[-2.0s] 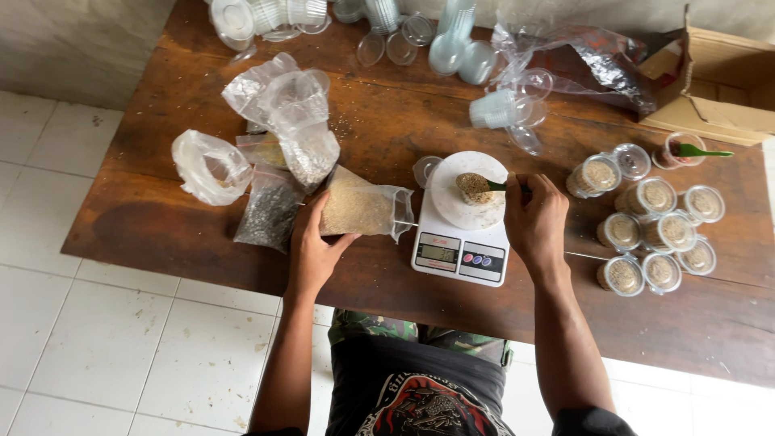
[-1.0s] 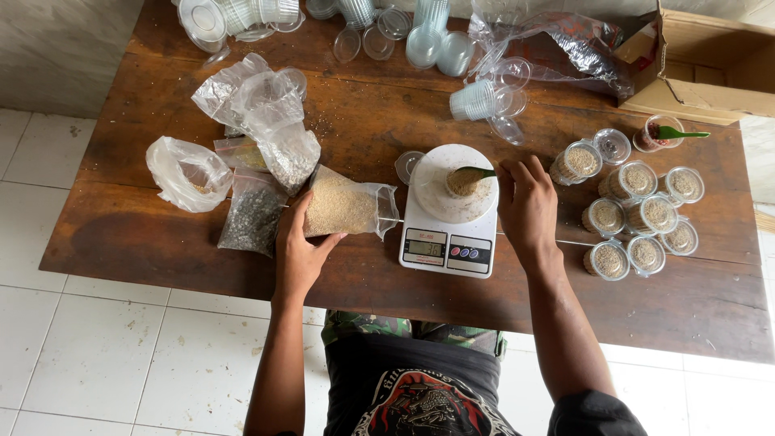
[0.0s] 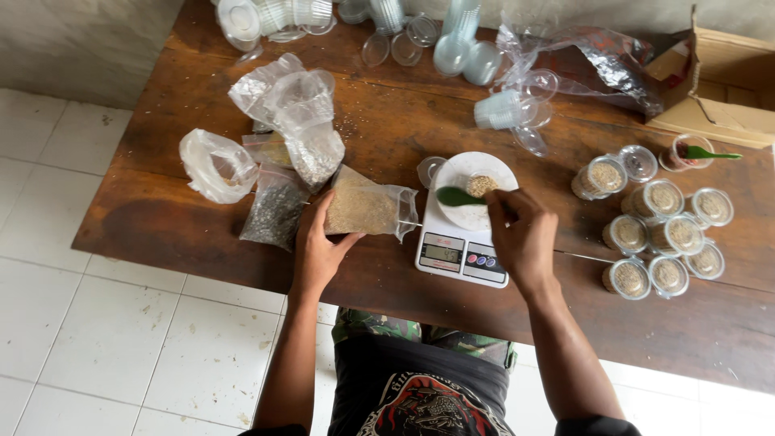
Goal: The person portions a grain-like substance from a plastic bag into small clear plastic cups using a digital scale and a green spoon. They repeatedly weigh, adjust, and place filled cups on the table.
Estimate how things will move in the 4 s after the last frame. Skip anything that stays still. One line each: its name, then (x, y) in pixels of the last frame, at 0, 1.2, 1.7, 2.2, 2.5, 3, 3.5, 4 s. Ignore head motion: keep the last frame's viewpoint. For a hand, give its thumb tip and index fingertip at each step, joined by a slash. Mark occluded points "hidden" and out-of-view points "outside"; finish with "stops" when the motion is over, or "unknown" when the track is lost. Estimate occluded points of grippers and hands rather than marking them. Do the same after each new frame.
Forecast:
green plastic spoon: (466, 199) (400, 212) (399, 210) (422, 208) (473, 199) (513, 187) (514, 177) (508, 183)
plastic bag of tan grain: (364, 206) (348, 215) (348, 213) (347, 211) (353, 210) (364, 210) stops
right hand: (487, 196)/(487, 196) (421, 201)/(418, 205) (420, 201)/(416, 202) (444, 202)/(444, 204) (502, 194)/(500, 197) (533, 183)/(533, 189) (532, 178)/(530, 178) (527, 182)/(527, 185)

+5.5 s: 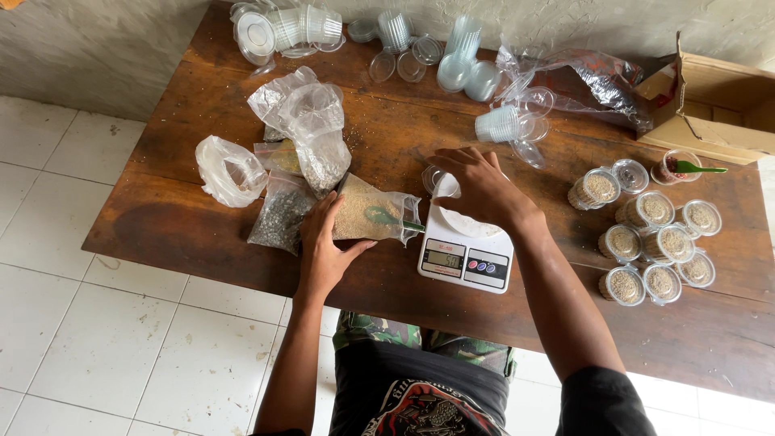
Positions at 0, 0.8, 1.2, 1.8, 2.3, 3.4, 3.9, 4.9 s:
clear plastic cup with hinged lid: hidden (479, 193) (481, 193) (482, 201) (480, 201) (487, 212) (484, 230) (481, 228)
left hand: (374, 243)/(342, 197) (388, 260)/(334, 192) (414, 248)/(380, 181) (466, 234)/(464, 161) (477, 219)/(500, 172) (498, 198)/(495, 188) (491, 225)/(493, 206) (480, 217)/(487, 201)
right hand: (435, 203)/(430, 162) (463, 152)/(481, 128) (490, 166)/(491, 158) (487, 187)/(491, 178) (486, 216)/(486, 200) (500, 229)/(500, 215) (501, 222)/(489, 218) (499, 210)/(497, 250)

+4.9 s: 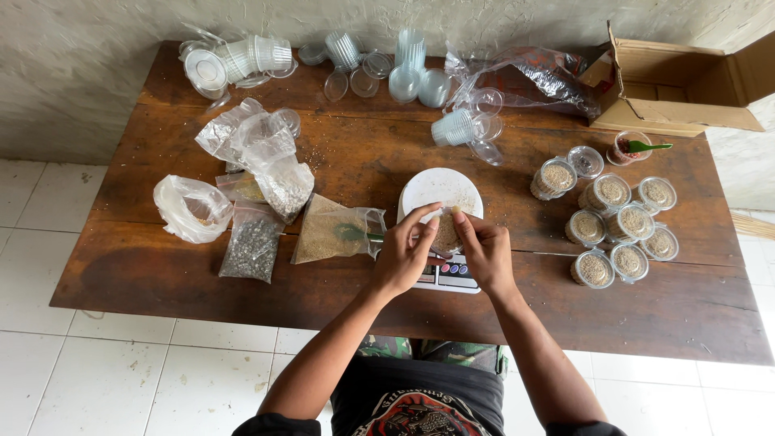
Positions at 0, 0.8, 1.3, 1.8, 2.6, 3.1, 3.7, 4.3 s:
left hand: (436, 223)/(443, 206) (435, 210)/(438, 215) (442, 204)/(445, 225) (454, 211)/(456, 223) (435, 214)/(435, 215) (441, 215)/(434, 226) (439, 215)/(429, 222) (434, 211)/(438, 203)
right hand: (455, 212)/(459, 252) (457, 216)/(445, 240) (469, 211)/(465, 244) (460, 206)/(463, 247) (455, 208)/(471, 249) (452, 216)/(467, 255) (451, 211)/(462, 252) (457, 214)/(442, 224)

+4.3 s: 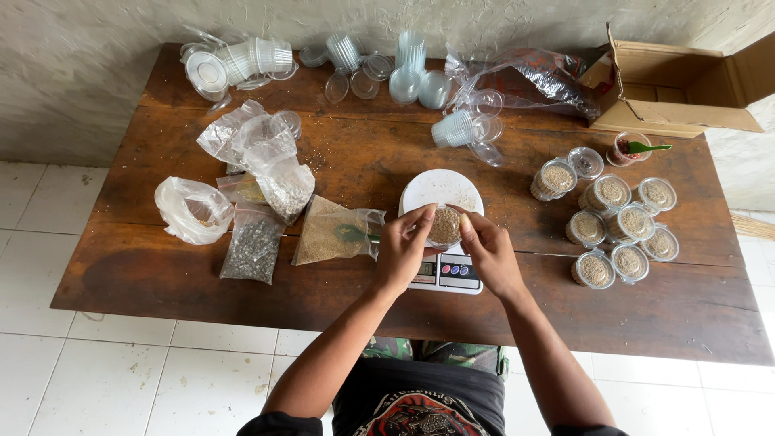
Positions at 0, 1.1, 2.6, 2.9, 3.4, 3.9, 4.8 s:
clear plastic cup with hinged lid: (444, 226) (454, 231) (513, 189) stops
stack of clear plastic cups: (454, 131) (454, 131) (454, 131) (454, 131) (454, 131) (454, 131) (461, 114)
left hand: (435, 211)/(438, 204) (452, 220)/(454, 206) (458, 373)/(470, 329) (451, 369)/(464, 324) (424, 366)/(446, 319) (449, 155)/(430, 106) (461, 131)/(447, 108)
right hand: (458, 215)/(443, 225) (467, 215)/(471, 253) (525, 202)/(497, 170) (535, 187)/(494, 171) (494, 191)/(496, 179) (480, 119)/(473, 117) (463, 138)/(463, 133)

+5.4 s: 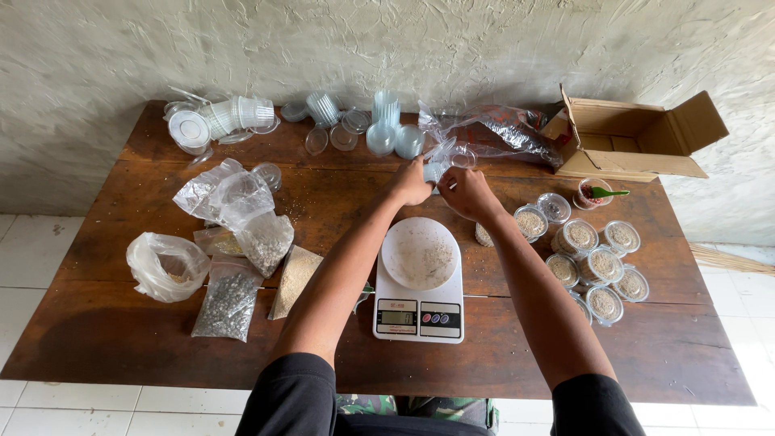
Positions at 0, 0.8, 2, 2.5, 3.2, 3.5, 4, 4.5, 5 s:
green plastic spoon: (367, 289) (367, 289) (367, 289) (333, 297) (326, 297) (332, 299) (333, 298) (338, 298) (345, 297)
clear plastic cup with hinged lid: hidden (431, 179) (417, 262) (397, 257) (404, 260) stops
left hand: (436, 186)/(423, 162) (438, 227)/(411, 133) (396, 223)/(391, 213) (372, 222)/(372, 221) (376, 228)/(375, 227) (377, 230)/(376, 229) (376, 230)/(375, 230) (380, 229)/(380, 226) (381, 231)/(380, 226)
right hand: (441, 184)/(442, 183) (445, 196)/(437, 189) (437, 254)/(432, 245) (368, 293)/(367, 293) (366, 291)/(365, 289) (369, 293)/(362, 294) (359, 291)/(360, 299) (366, 283)/(368, 294) (369, 280)/(372, 289)

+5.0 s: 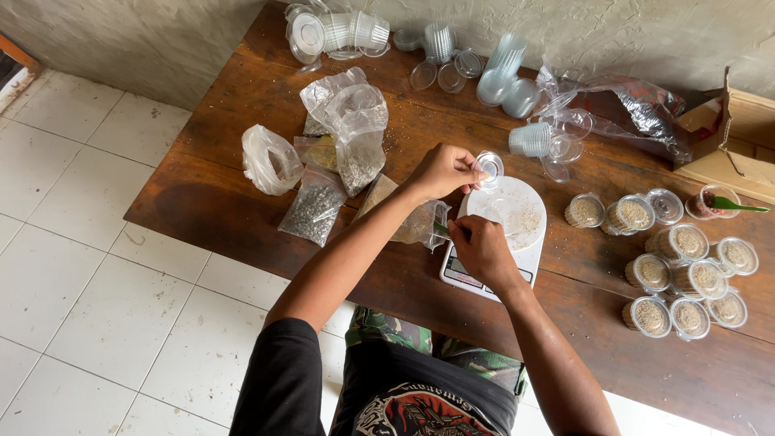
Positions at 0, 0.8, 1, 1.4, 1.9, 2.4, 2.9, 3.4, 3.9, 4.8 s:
green plastic spoon: (440, 230) (445, 232) (452, 231) (478, 228) (522, 221) (525, 214) (539, 208) (542, 208) (545, 204) (475, 214)
clear plastic cup with hinged lid: (493, 211) (493, 209) (492, 210) (494, 212) (499, 212) (503, 214) (509, 212) stops
left hand: (483, 178)/(481, 174) (483, 177)/(482, 172) (483, 178)/(483, 173) (484, 177)/(483, 173) (482, 177)/(481, 173) (485, 179)/(485, 175) (491, 175)/(487, 172) (490, 163)/(474, 160) (457, 220)/(452, 187) (434, 249)/(428, 220)
right hand: (453, 225)/(452, 235) (464, 232)/(462, 243) (473, 234)/(471, 244) (502, 235)/(498, 245) (550, 232)/(543, 240) (549, 218)/(545, 227) (550, 213)/(553, 221) (555, 215)/(556, 221) (560, 214)/(559, 218) (495, 225)/(493, 226)

